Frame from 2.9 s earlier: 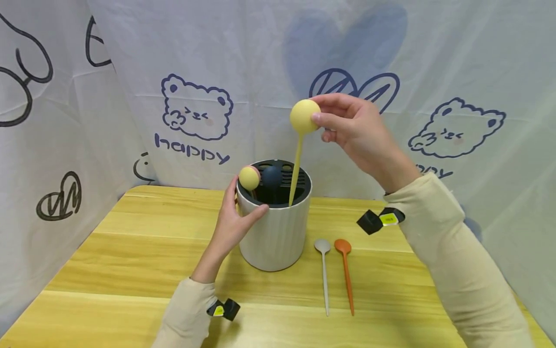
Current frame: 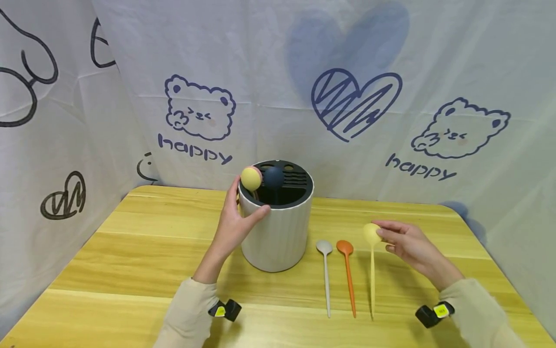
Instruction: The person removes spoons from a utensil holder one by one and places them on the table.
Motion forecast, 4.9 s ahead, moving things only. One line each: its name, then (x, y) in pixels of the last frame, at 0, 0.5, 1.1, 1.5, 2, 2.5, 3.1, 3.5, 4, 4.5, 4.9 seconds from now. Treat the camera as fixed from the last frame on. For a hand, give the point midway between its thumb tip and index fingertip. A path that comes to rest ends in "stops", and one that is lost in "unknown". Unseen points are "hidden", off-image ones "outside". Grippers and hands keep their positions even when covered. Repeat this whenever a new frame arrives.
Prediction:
yellow plastic spoon: (373, 261) (375, 266) (371, 271) stops
right hand: (367, 224) (368, 232) (362, 238) (360, 240) (359, 241) (360, 242) (360, 239) (361, 237) (364, 222) (344, 202) (324, 184)

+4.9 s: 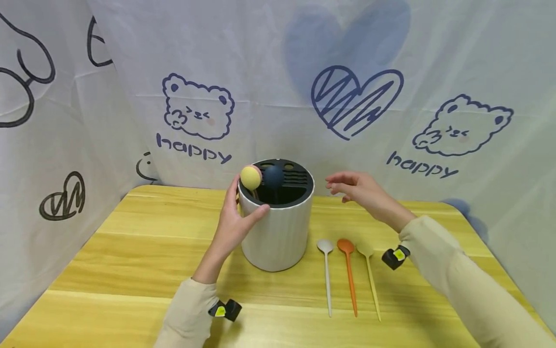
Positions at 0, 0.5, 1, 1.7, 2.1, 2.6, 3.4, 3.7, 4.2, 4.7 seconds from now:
dark blue plastic spoon: (274, 179) (274, 179) (274, 179) (274, 179) (273, 179) (273, 180) (278, 178) (279, 175) (290, 165) (303, 147)
right hand: (324, 183) (312, 170) (293, 165) (280, 171) (277, 175) (277, 177) (281, 171) (283, 165) (296, 151) (308, 129)

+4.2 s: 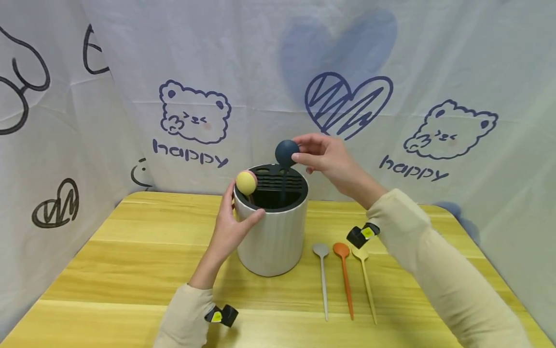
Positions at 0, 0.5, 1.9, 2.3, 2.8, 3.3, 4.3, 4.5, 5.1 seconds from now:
dark blue plastic spoon: (285, 167) (297, 148) (342, 146) (349, 172) (356, 192) (370, 211) (393, 247) (393, 251) (386, 259)
right hand: (291, 153) (302, 131) (347, 125) (349, 153) (353, 170) (364, 185) (385, 219) (385, 223) (374, 231)

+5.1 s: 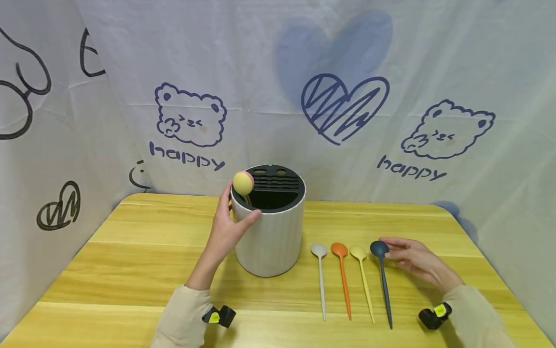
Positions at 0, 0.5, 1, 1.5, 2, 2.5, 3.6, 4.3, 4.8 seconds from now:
dark blue plastic spoon: (383, 273) (381, 270) (382, 279) (382, 279) (380, 287) stops
right hand: (374, 242) (371, 244) (370, 246) (371, 248) (374, 242) (362, 221) (294, 178) (257, 178) (255, 181)

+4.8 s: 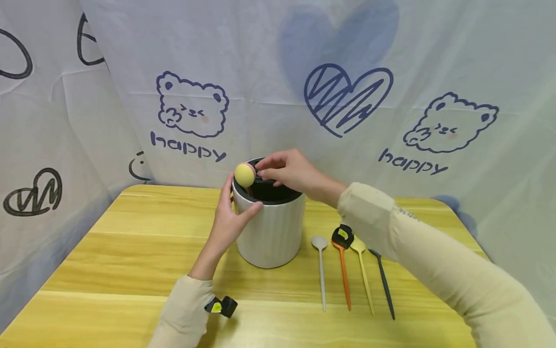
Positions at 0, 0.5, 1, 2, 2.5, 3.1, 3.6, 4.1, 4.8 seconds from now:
yellow plastic spoon: (244, 176) (244, 176) (244, 175) (245, 180) (255, 179) (265, 169) (276, 144) (291, 130) (295, 157)
right hand: (257, 172) (251, 169) (250, 170) (248, 178) (257, 175) (270, 156) (285, 124) (301, 104) (299, 127)

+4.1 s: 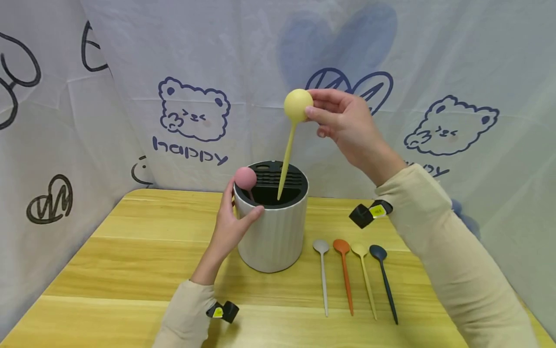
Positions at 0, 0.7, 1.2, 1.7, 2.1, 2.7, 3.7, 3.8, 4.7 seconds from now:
yellow plastic spoon: (292, 133) (296, 159) (300, 178) (310, 190) (324, 206) (334, 229) (378, 254) (383, 257) (407, 269)
right hand: (301, 107) (300, 131) (302, 148) (311, 162) (324, 176) (332, 201) (367, 221) (371, 223) (393, 236)

